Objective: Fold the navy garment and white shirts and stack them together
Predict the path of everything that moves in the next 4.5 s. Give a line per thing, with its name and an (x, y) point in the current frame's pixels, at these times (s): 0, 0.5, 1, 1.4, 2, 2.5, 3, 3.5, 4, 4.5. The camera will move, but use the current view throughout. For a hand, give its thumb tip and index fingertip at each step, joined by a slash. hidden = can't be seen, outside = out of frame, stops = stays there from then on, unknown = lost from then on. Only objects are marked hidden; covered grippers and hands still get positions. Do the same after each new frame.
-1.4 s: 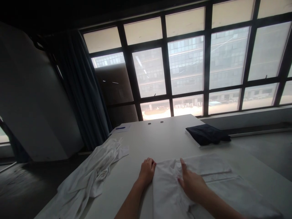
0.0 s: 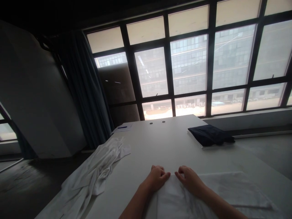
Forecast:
white shirt: (208, 200) (210, 202) (211, 201) (209, 201) (210, 201) (209, 201) (211, 201) (210, 203) (187, 178) (187, 178)
left hand: (170, 172)/(163, 183) (166, 171)/(162, 181) (160, 170)/(157, 179) (160, 171)/(158, 179) (165, 178)/(160, 179) (180, 200)/(173, 175) (189, 213)/(181, 183) outside/(176, 197) (158, 191)/(154, 177) (164, 215)/(159, 203)
right hand: (176, 173)/(179, 177) (179, 173)/(180, 176) (178, 171)/(182, 179) (178, 172)/(182, 180) (180, 173)/(183, 176) (184, 172)/(185, 174) (183, 181)/(178, 170) (179, 174)/(175, 166) (168, 208)/(159, 196) (173, 204)/(165, 206)

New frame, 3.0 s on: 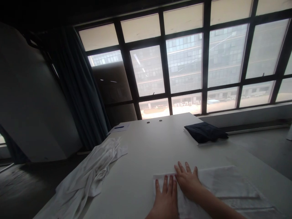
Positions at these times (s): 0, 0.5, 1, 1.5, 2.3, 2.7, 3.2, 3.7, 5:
white shirt: (205, 195) (204, 197) (183, 174) (183, 174) (184, 174) (184, 173) (184, 174) (181, 178) (169, 187)
left hand: (184, 208)/(177, 179) (171, 215)/(173, 193) (154, 188)/(151, 175) (161, 211)/(156, 200) (156, 217)/(156, 175) (158, 201)/(156, 175) (163, 198)/(160, 175) (164, 201)/(158, 187) (162, 201)/(159, 188)
right hand: (179, 177)/(174, 167) (175, 171)/(171, 163) (165, 204)/(156, 193) (170, 200)/(161, 202) (167, 187)/(170, 195) (171, 192)/(164, 186) (168, 192)/(159, 185) unknown

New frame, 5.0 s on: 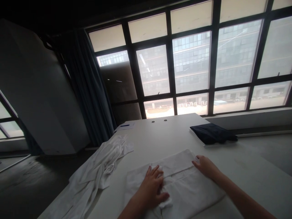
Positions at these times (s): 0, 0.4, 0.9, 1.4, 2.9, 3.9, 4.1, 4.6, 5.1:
white shirt: (176, 186) (176, 184) (183, 180) (190, 182) (180, 181) (173, 191) (172, 193) stops
left hand: (170, 198)/(166, 186) (173, 210)/(167, 170) (185, 214)/(175, 163) (216, 203)/(195, 160) (164, 163)/(161, 161) (160, 163)/(158, 169) (158, 160)/(156, 168) (156, 164)/(157, 167) (156, 165)/(156, 167)
right hand: (193, 160)/(195, 161) (192, 159)/(191, 163) (193, 146)/(188, 148) (193, 146)/(190, 146) (165, 208)/(159, 200) (183, 165)/(184, 169) (180, 166)/(184, 172) (182, 166)/(185, 173) (180, 174)/(175, 168)

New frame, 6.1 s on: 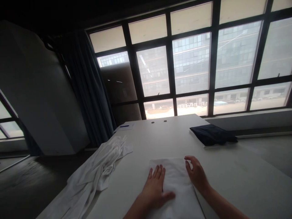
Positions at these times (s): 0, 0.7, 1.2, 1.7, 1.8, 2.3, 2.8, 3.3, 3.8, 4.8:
white shirt: (173, 187) (161, 175) (161, 175) (160, 176) (161, 176) (164, 176) (163, 178) (164, 179) (166, 179) (166, 179)
left hand: (174, 196)/(165, 169) (170, 203)/(170, 195) (165, 195)/(164, 196) (150, 202)/(150, 205) (149, 203)/(152, 205) (149, 202)/(157, 201) (146, 192)/(149, 197) (142, 204)/(149, 203) (142, 192)/(146, 194) (146, 171)/(148, 167)
right hand: (186, 162)/(184, 160) (184, 202)/(175, 190) (178, 199)/(172, 185) (181, 193)/(172, 193) (185, 193)/(175, 193) (194, 194)/(184, 192) (189, 193)/(174, 190) (191, 202)/(175, 196) (159, 196)/(154, 177) (158, 199)/(152, 181)

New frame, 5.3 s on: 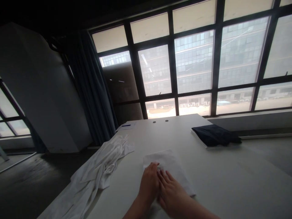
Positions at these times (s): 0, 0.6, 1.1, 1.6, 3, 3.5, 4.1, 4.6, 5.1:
white shirt: (168, 179) (166, 178) (168, 185) (167, 186) (163, 191) (163, 192) (164, 191) (156, 182) (155, 179)
left hand: (154, 173)/(159, 164) (175, 202)/(173, 176) (172, 212)/(173, 194) outside/(175, 179) (159, 179)/(164, 173) (155, 174)/(149, 162) (175, 207)/(176, 184) (180, 207)/(169, 171) (171, 200)/(165, 170)
right hand: (159, 199)/(154, 178) (171, 172)/(170, 161) (174, 178)/(177, 177) (172, 174)/(170, 161) (166, 201)/(159, 194) (169, 182)/(171, 190) (172, 176)/(169, 167) (170, 178)/(168, 166) (169, 197)/(162, 173)

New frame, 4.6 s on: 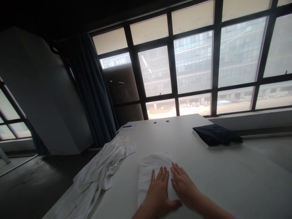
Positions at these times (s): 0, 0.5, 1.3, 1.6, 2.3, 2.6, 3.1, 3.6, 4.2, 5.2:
white shirt: (159, 182) (158, 179) (156, 170) (164, 160) (167, 162) (176, 175) (177, 170) (171, 165) hidden (172, 175)
left hand: (183, 206)/(171, 170) (174, 199)/(167, 170) (163, 188)/(168, 174) (154, 179)/(162, 173) (156, 174)/(161, 173) (171, 184)/(173, 184) (164, 180)/(168, 180) (153, 173)/(149, 167) (154, 177)/(155, 171) (164, 181)/(167, 170)
right hand: (173, 177)/(170, 166) (172, 197)/(165, 173) (180, 182)/(168, 176) (185, 166)/(179, 162) (180, 177)/(174, 173) (182, 215)/(173, 186) (183, 183)/(175, 184) (182, 173)/(176, 175) unknown

